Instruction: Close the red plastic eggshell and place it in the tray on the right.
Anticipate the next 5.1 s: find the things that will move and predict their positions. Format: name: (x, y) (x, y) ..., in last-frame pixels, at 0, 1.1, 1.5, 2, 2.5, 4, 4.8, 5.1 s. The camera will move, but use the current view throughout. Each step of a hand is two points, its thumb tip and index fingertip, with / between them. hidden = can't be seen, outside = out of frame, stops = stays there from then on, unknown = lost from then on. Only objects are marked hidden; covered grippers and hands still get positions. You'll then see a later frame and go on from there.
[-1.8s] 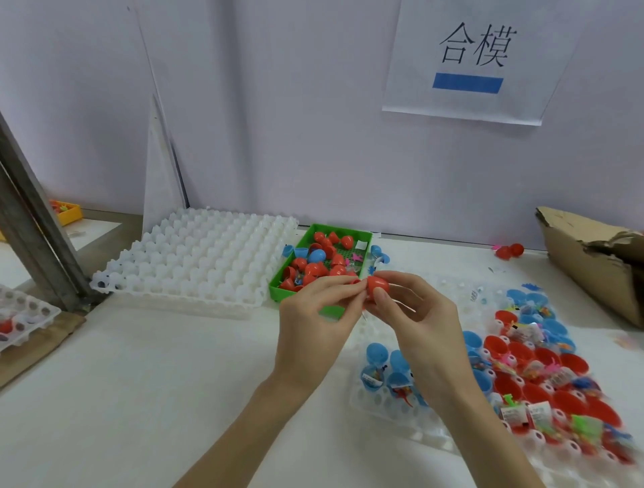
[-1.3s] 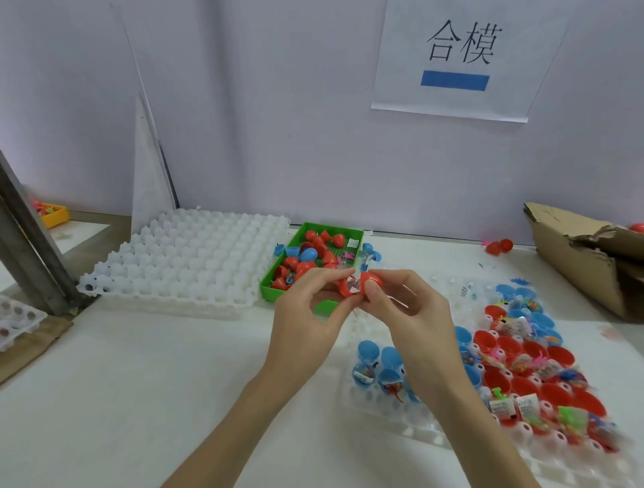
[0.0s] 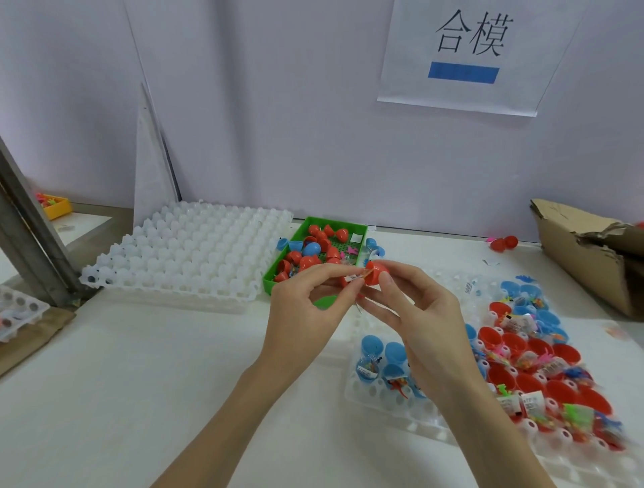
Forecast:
red plastic eggshell: (368, 275) (369, 276) (367, 271) (367, 267) (373, 275) (629, 193) hidden hidden
red plastic eggshell: (499, 313) (499, 313) (499, 313) (499, 313) (499, 313) (499, 313) (492, 295) (406, 312)
left hand: (355, 283)/(357, 267) (354, 286)/(360, 260) (361, 282)/(357, 253) (359, 275)/(355, 246) (374, 284)/(365, 265) (313, 252)/(343, 285) (344, 272)/(351, 292) (396, 327)/(396, 290)
right hand: (383, 272)/(374, 262) (371, 281)/(371, 262) (379, 277)/(371, 256) (378, 275)/(374, 245) (367, 288)/(379, 255) (561, 170)/(535, 182) (495, 280)/(489, 278) (415, 295)/(411, 299)

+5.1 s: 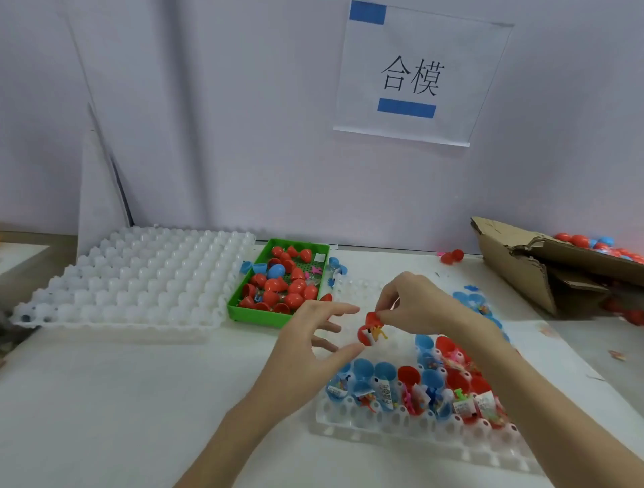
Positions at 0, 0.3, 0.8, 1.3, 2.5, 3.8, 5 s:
red plastic eggshell: (370, 328) (353, 328) (345, 315) (330, 315) (333, 302) (343, 307) (344, 310)
left hand: (362, 344)/(360, 308) (350, 339)/(356, 327) (342, 319)/(339, 309) (332, 326)/(324, 317) (329, 312)/(326, 283) (336, 321)/(331, 291) (328, 324)/(328, 296)
right hand: (377, 310)/(374, 315) (360, 315)/(356, 322) (359, 298)/(358, 292) (327, 323)/(325, 304) (346, 299)/(340, 287) (326, 312)/(330, 292) (327, 313)/(325, 299)

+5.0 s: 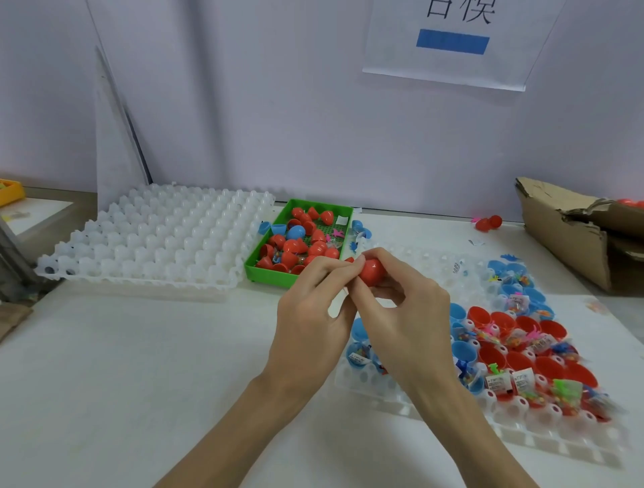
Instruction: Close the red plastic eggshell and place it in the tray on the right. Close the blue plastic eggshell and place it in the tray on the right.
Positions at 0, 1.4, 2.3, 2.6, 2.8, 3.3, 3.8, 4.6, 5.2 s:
blue plastic eggshell: (459, 320) (459, 320) (459, 320) (459, 320) (459, 320) (459, 320) (459, 320) (454, 320) (389, 296)
left hand: (351, 288)/(352, 257) (366, 276)/(351, 255) (352, 280)/(353, 254) (363, 277)/(354, 251) (354, 275)/(350, 248) (334, 259)/(344, 242) (349, 259)/(354, 276) (316, 249)/(339, 280) (395, 329)/(390, 293)
right hand: (350, 275)/(349, 259) (379, 243)/(325, 266) (375, 252)/(337, 270) (369, 253)/(333, 270) (371, 252)/(336, 272) (353, 273)/(368, 230) (349, 277)/(354, 247) (449, 305)/(450, 303) (402, 278)/(406, 286)

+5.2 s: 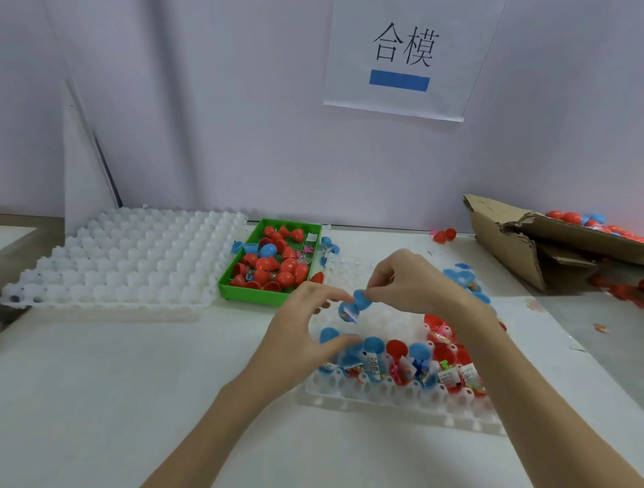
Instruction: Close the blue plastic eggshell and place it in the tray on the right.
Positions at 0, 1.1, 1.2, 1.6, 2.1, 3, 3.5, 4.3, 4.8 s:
blue plastic eggshell: (354, 306) (325, 295) (322, 296) (324, 293) (322, 289) (324, 294) (328, 293) (325, 298) (328, 288)
left hand: (358, 335)/(352, 303) (314, 296)/(320, 288) (314, 297)/(317, 287) (313, 291)/(315, 287) (310, 291)/(317, 289) (318, 292)/(311, 288) (318, 292)/(310, 289) (311, 296)/(319, 288) (328, 299)/(326, 286)
right hand: (365, 288)/(368, 296) (329, 284)/(325, 273) (325, 285)/(323, 272) (324, 282)/(328, 269) (336, 276)/(334, 269) (331, 279)/(330, 274) (334, 279)/(336, 273) (333, 283)/(332, 278) (337, 276)/(338, 268)

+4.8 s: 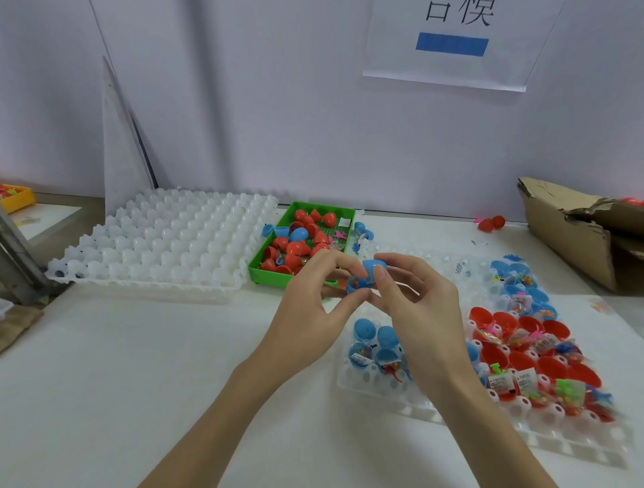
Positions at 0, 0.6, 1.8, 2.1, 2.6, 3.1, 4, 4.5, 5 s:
left hand: (365, 288)/(363, 274) (363, 285)/(364, 272) (362, 284)/(363, 272) (368, 285)/(358, 276) (349, 273)/(352, 265) (351, 277)/(356, 258) (355, 271)/(352, 258) (357, 278)/(360, 258) (353, 278)/(343, 264)
right hand: (376, 263)/(377, 254) (377, 262)/(378, 252) (388, 259)/(381, 254) (387, 259)/(381, 252) (371, 265)/(371, 254) (373, 265)/(373, 255) (369, 264)/(369, 251) (372, 265)/(374, 254) (359, 274)/(363, 258)

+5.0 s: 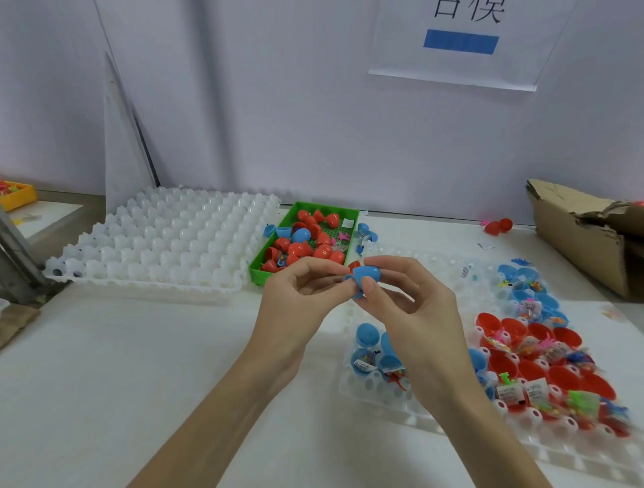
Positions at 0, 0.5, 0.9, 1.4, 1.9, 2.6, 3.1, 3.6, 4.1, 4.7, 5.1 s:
blue plastic eggshell: (364, 278) (373, 263) (369, 267) (365, 265) (367, 266) (364, 256) (359, 261) (363, 268) (365, 271) (371, 276) (365, 268)
left hand: (356, 282)/(347, 267) (366, 280)/(364, 247) (355, 277)/(362, 252) (361, 283)/(353, 249) (362, 282)/(361, 245) (353, 269)/(359, 225) (366, 277)/(362, 220) (371, 275)/(377, 254) (363, 263)/(379, 241) (365, 265)/(389, 252) (346, 262)/(365, 247)
right hand: (363, 277)/(367, 262) (389, 263)/(384, 248) (381, 266)/(378, 251) (373, 279)/(369, 255) (374, 280)/(370, 252) (378, 267)/(374, 245) (371, 278)/(362, 262) (372, 275)/(358, 271) (360, 273)/(351, 276) (357, 271)/(346, 277) (385, 263)/(364, 263)

